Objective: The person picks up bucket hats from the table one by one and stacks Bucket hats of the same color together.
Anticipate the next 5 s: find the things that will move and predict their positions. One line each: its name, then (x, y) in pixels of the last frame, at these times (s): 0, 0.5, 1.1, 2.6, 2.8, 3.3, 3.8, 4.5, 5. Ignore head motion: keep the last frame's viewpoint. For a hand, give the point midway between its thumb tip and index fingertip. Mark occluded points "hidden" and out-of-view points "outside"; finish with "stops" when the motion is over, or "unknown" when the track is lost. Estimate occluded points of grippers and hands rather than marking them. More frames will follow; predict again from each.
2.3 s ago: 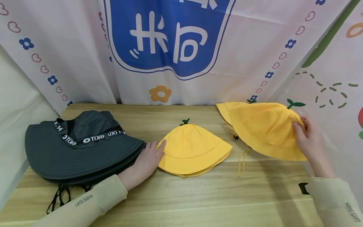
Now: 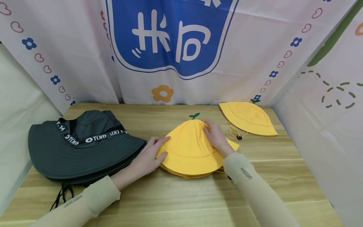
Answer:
yellow bucket hat with green sprout: (192, 148) (191, 149) (195, 148) (199, 141) stops
yellow bucket hat with green sprout: (248, 118) (248, 118) (248, 118) (246, 119) (247, 118) (251, 100) (232, 99) (206, 129) (198, 137)
right hand: (197, 124) (196, 127) (210, 129) (263, 126) (263, 122) (266, 99) (254, 94) (225, 120) (218, 128)

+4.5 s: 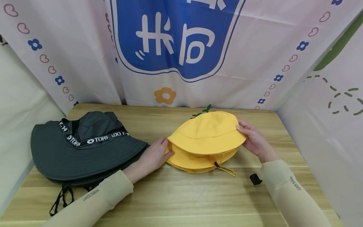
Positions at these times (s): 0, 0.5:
yellow bucket hat with green sprout: (208, 133) (201, 140)
right hand: (228, 123) (221, 131)

